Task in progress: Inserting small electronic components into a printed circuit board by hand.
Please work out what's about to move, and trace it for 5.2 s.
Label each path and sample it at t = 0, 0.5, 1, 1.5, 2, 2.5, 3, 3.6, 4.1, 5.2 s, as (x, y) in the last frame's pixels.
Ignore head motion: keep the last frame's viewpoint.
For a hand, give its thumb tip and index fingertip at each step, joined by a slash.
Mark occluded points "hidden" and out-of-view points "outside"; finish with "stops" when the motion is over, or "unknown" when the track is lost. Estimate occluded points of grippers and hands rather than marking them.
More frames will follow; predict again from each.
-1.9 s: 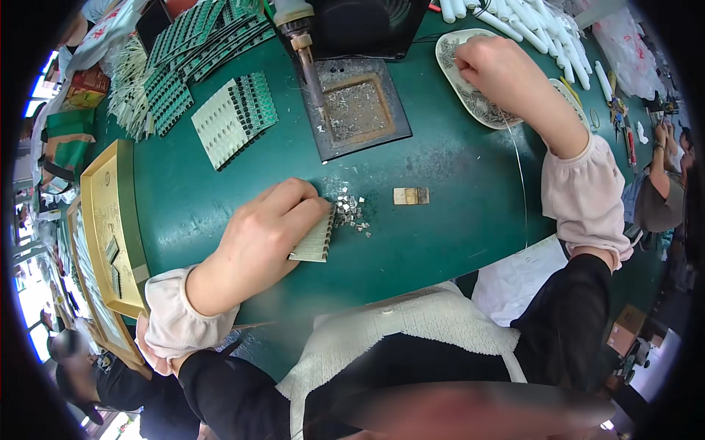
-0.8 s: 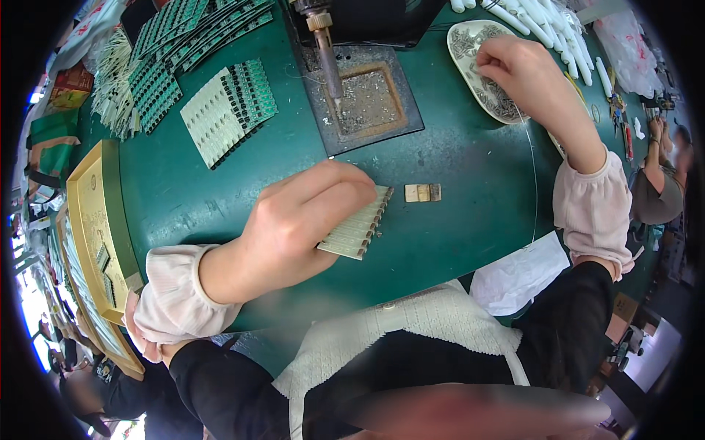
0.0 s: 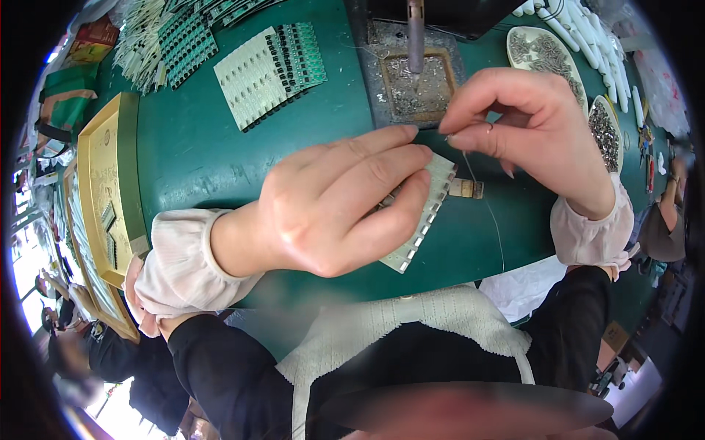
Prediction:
green and cream circuit board panel: (421, 212) (433, 216) (430, 242) (378, 113) (367, 70) (368, 69) (375, 113) (397, 192) (409, 203) (433, 202)
thin silver solder wire: (485, 200) (498, 205) (499, 210) (522, 189) (518, 192) (511, 191) (562, 165) (557, 174) (556, 169) (517, 211)
left hand: (396, 186)/(411, 166) (404, 191)/(420, 172) (405, 213)/(421, 193) (396, 127)/(405, 118) (382, 76)/(405, 74) (379, 71)/(402, 67) (390, 126)/(404, 122) (411, 215)/(408, 201) (406, 219)/(421, 201) (396, 204)/(408, 188)
right hand: (459, 141)/(454, 128) (464, 156)/(465, 145) (466, 145)/(470, 116) (477, 119)/(485, 116) (480, 95)/(487, 92) (472, 101)/(477, 96) (544, 68)/(552, 67) (539, 80)/(543, 75) (539, 83)/(544, 75) (457, 167)/(458, 155)

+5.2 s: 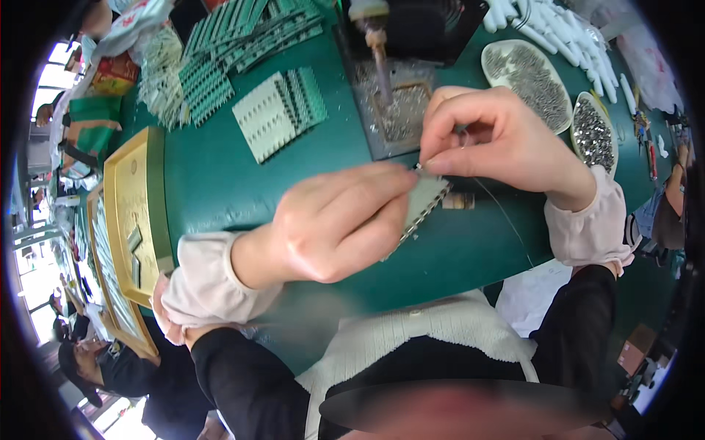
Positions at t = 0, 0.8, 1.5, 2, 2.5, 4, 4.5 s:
green and cream circuit board panel: (418, 206) (415, 223) (365, 137) (354, 118) (355, 126) (363, 115) (382, 176)
thin silver solder wire: (496, 201) (478, 211) (496, 191) (489, 190) (495, 183) (481, 183) (552, 162)
left hand: (387, 213)/(392, 195) (390, 222)/(387, 206) (373, 151)/(375, 139) (352, 123)/(368, 109) (353, 129)/(369, 117) (342, 124)/(357, 104) (387, 188)/(379, 179)
right hand: (434, 173)/(433, 162) (439, 200)/(440, 187) (443, 126)/(452, 123) (441, 112)/(449, 108) (446, 100)/(454, 102) (438, 128)/(440, 130) (523, 87)/(524, 81)

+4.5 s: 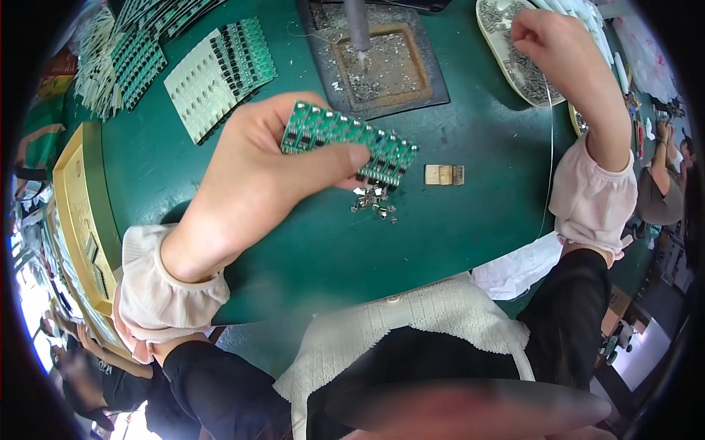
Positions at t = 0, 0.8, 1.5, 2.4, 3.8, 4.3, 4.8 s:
green and cream circuit board panel: (350, 139) (413, 182) (401, 190) (317, 38) (351, 120) (380, 184) (411, 167)
thin silver solder wire: (552, 126) (515, 153) (473, 176) (504, 139) (541, 133) (547, 143) (485, 159)
left hand: (357, 154)/(346, 143) (366, 199)/(388, 170) (360, 191)/(383, 151) (307, 41)/(332, 29) (357, 134)/(361, 119) (377, 199)/(380, 184) (354, 184)/(382, 154)
right hand: (524, 40)/(525, 33) (459, 77)/(462, 71) (432, 158)/(428, 137) (434, 49)/(447, 43) (524, 27)/(531, 30) (513, 39)/(519, 41) (444, 126)/(444, 108)

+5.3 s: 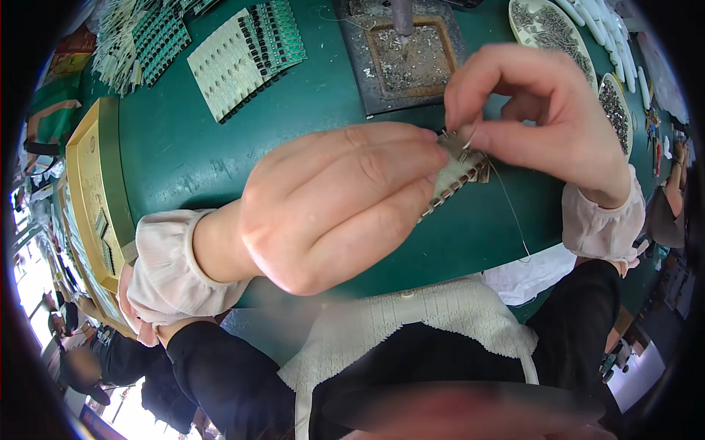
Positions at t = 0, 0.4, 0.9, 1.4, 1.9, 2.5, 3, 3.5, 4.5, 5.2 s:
green and cream circuit board panel: (446, 180) (444, 177) (443, 181) (440, 185) (395, 68) (389, 53) (402, 103) (412, 168) (452, 173) (448, 181)
thin silver solder wire: (501, 183) (502, 183) (503, 184) (495, 178) (548, 165) (543, 159) (566, 146) (566, 152) (511, 184) (504, 188)
left hand: (390, 192)/(422, 167) (389, 182)/(420, 160) (382, 179)/(421, 163) (390, 197)/(423, 176) (362, 54)/(386, 44) (331, 41)/(356, 30) (373, 93)/(391, 78) (389, 183)/(400, 163) (391, 187)/(429, 154) (388, 178)/(424, 160)
right hand: (472, 136)/(469, 122) (468, 150)/(465, 133) (463, 162)/(465, 147) (457, 110)/(465, 94) (450, 86)/(449, 75) (442, 34)/(455, 31) (544, 23)/(556, 27) (544, 53)/(547, 52) (474, 164)/(469, 140) (468, 168)/(469, 149)

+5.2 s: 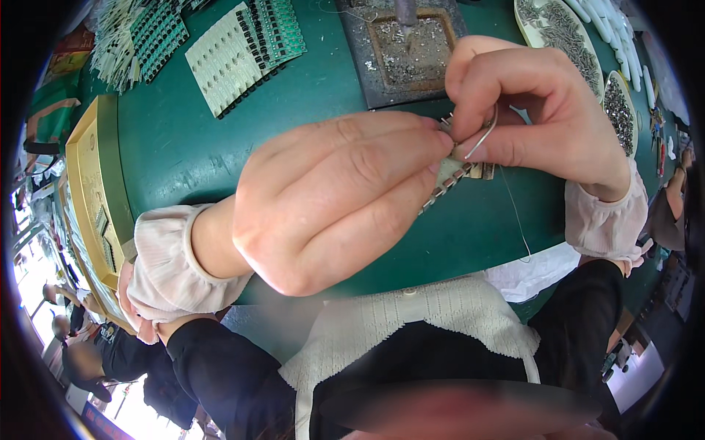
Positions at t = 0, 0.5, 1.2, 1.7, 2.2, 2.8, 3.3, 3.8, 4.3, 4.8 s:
green and cream circuit board panel: (447, 176) (445, 160) (447, 177) (453, 180) (417, 125) (400, 56) (397, 55) (413, 138) (443, 176) (447, 168)
thin silver solder wire: (507, 185) (525, 164) (515, 191) (512, 187) (545, 164) (536, 153) (532, 156) (568, 146) (560, 144) (503, 182)
left hand: (385, 173)/(422, 154) (379, 171)/(421, 159) (392, 189)/(423, 167) (394, 204)/(421, 177) (391, 146)/(411, 125) (331, 33)/(361, 32) (331, 34)/(361, 30) (380, 128)/(387, 122) (373, 186)/(401, 170) (379, 180)/(413, 156)
right hand: (469, 163)/(470, 143) (483, 95)/(483, 68) (472, 153)/(479, 146) (473, 147)/(476, 130) (510, 123)/(522, 118) (477, 82)/(499, 100) (480, 58)/(487, 66) (568, 33)/(572, 35) (528, 36)/(536, 36) (464, 151)/(459, 137)

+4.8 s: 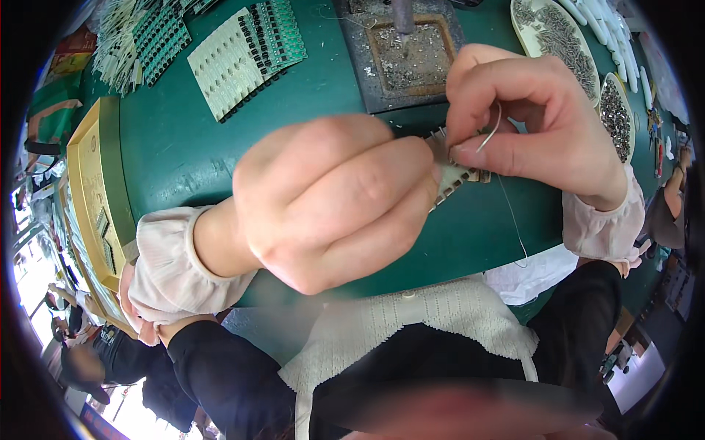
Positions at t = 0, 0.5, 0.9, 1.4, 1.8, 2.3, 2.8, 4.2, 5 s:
green and cream circuit board panel: (449, 176) (446, 178) (447, 155) (416, 62) (417, 53) (415, 45) (429, 123) (458, 170) (474, 168)
thin silver solder wire: (503, 189) (506, 191) (518, 159) (549, 177) (547, 176) (544, 175) (576, 138) (530, 185) (529, 179)
left hand: (382, 187)/(416, 165) (386, 185)/(426, 158) (384, 173)/(423, 156) (350, 35)/(377, 37) (348, 27)/(353, 30) (352, 22)/(348, 32) (387, 103)/(391, 107) (393, 188)/(431, 157) (403, 190)/(439, 176)
right hand: (466, 159)/(461, 145) (464, 161)/(464, 152) (482, 99)/(480, 69) (498, 60)/(492, 46) (488, 49)/(482, 32) (493, 41)/(488, 17) (561, 17)/(565, 15) (477, 157)/(473, 139) (483, 140)/(476, 97)

